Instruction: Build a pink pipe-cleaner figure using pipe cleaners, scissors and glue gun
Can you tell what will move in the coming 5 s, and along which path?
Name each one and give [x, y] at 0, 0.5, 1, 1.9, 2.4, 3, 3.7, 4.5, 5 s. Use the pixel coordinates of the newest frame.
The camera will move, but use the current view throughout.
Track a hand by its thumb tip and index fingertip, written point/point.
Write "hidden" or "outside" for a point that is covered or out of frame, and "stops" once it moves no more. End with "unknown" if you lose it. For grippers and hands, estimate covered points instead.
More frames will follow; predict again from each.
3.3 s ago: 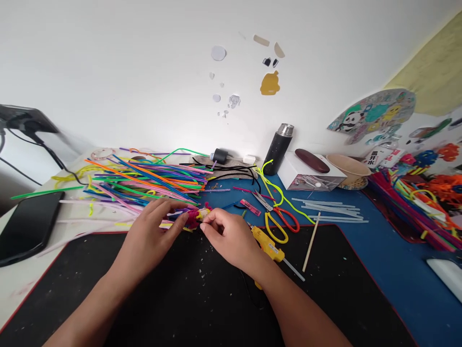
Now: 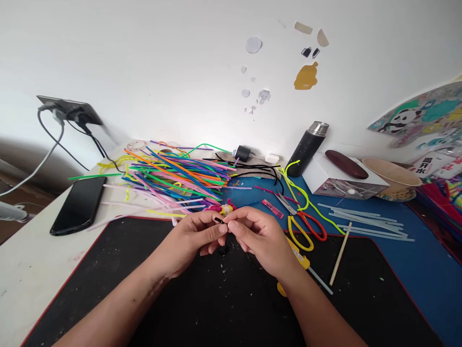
left hand: [231, 226]/[225, 233] [223, 210]/[212, 219] [229, 223]/[218, 229] [218, 213]/[211, 220] [218, 219]/[216, 225] [217, 221]/[214, 234] [217, 216]/[220, 220] [216, 220]/[217, 227] [218, 222]/[224, 223]
right hand: [228, 222]/[224, 224] [225, 225]/[215, 212] [229, 219]/[218, 213] [237, 212]/[239, 218] [236, 216]/[238, 222] [232, 222]/[237, 228] [234, 211]/[230, 219] [232, 216]/[231, 229] [230, 223]/[228, 232]

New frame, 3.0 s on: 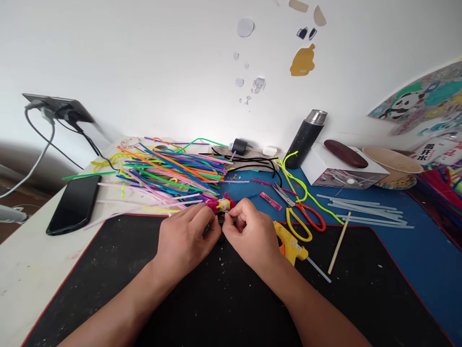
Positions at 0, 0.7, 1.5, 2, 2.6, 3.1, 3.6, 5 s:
short black pipe-cleaner piece: [221, 217] [221, 211] [220, 213] [221, 216] [230, 204] [237, 198] stops
left hand: [213, 216]/[210, 228] [211, 211]/[215, 214] [211, 215]/[212, 222] [213, 216]/[219, 217] [203, 199]/[204, 190] [212, 211]/[213, 203] [214, 207]/[211, 198] [218, 213]/[215, 204]
right hand: [228, 216]/[233, 221] [229, 205]/[226, 212] [226, 209]/[226, 222] [224, 217]/[223, 226] [232, 207]/[232, 216] [241, 199]/[240, 210] [238, 198]/[235, 208] [236, 203]/[232, 199]

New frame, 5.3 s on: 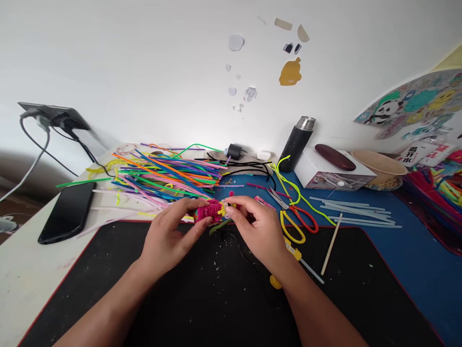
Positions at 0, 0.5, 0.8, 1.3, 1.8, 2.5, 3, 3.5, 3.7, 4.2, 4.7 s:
right hand: [230, 206]/[223, 203] [231, 209]/[225, 200] [230, 210]/[225, 201] [233, 206]/[229, 203] [233, 207]/[226, 201] [230, 211]/[224, 201] [229, 212]/[225, 202] [232, 209]/[228, 201] [228, 213]/[224, 201] [236, 206]/[231, 207] [235, 206]/[235, 210]

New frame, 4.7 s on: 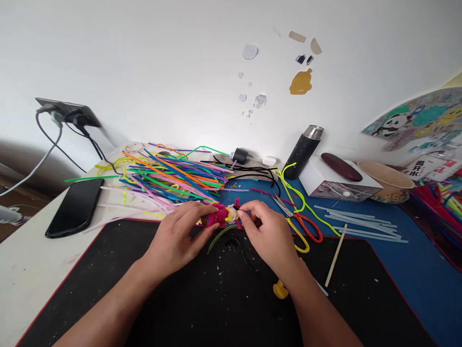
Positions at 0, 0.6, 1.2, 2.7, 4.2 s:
short black pipe-cleaner piece: [236, 209] [245, 206] [242, 214] [222, 223] [220, 223]
left hand: [215, 223]/[220, 213] [208, 216]/[210, 212] [226, 232]/[228, 230] [217, 218]/[216, 225] [216, 221]/[214, 228]
right hand: [241, 211]/[241, 215] [250, 210]/[249, 212] [245, 210]/[242, 213] [228, 221]/[226, 227] [226, 224]/[224, 219]

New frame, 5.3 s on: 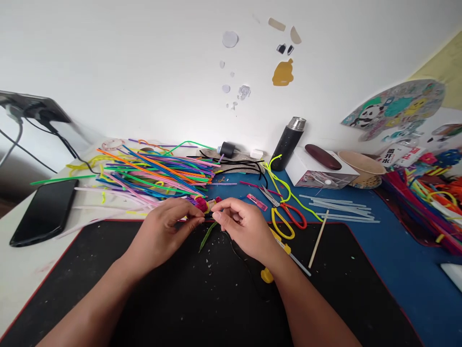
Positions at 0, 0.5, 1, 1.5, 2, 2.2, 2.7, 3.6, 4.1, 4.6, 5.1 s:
short black pipe-cleaner piece: [208, 215] [208, 217] [209, 217] [209, 219] [209, 217] [209, 216] [208, 216] [205, 217] [231, 211] stops
long black pipe cleaner: [240, 170] [240, 170] [240, 170] [240, 170] [240, 170] [240, 170] [240, 170] [240, 170] [240, 170] [241, 169] [232, 159]
left hand: [203, 216]/[201, 221] [200, 214]/[202, 217] [205, 217]/[205, 214] [201, 217]/[205, 222] [202, 218]/[204, 216] [200, 215]/[200, 216] [199, 217]/[198, 224] [200, 216]/[199, 221] [200, 214]/[205, 207] [203, 216]/[206, 212] [202, 213]/[207, 215]
right hand: [214, 213]/[211, 214] [213, 215]/[210, 221] [214, 214]/[210, 221] [211, 218]/[205, 226] [215, 215]/[210, 222] [216, 214]/[211, 219] [215, 215]/[209, 222] [208, 219]/[205, 223] [264, 175]/[263, 183] [264, 180]/[261, 183] [261, 161]/[261, 168]

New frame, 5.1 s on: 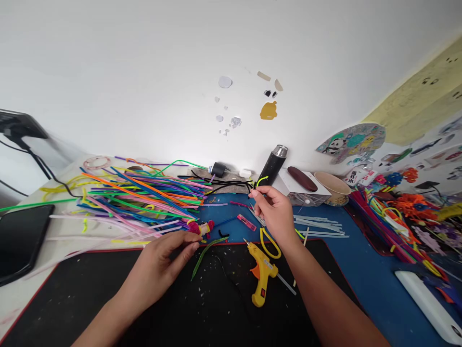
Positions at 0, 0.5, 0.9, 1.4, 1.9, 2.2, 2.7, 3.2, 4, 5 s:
long black pipe cleaner: [225, 186] [180, 222] [126, 246] [92, 284] [95, 293] [109, 312] [108, 306] [129, 308] [126, 307] [113, 265]
left hand: [199, 244]/[202, 243] [198, 251]/[210, 235] [180, 239]/[195, 229] [179, 227]/[187, 229] [180, 229]/[187, 231] [182, 233]/[190, 233] [186, 234]/[192, 234] [205, 245]/[197, 248] [204, 246]/[204, 243] [199, 243]/[195, 250]
right hand: [252, 190]/[251, 195] [240, 221]/[240, 225] [209, 253]/[213, 257] [199, 246]/[201, 253] [198, 249]/[201, 257] [197, 253]/[198, 259] [196, 258]/[201, 267] [204, 248]/[206, 257] [208, 248]/[211, 257] [200, 260]/[208, 265]

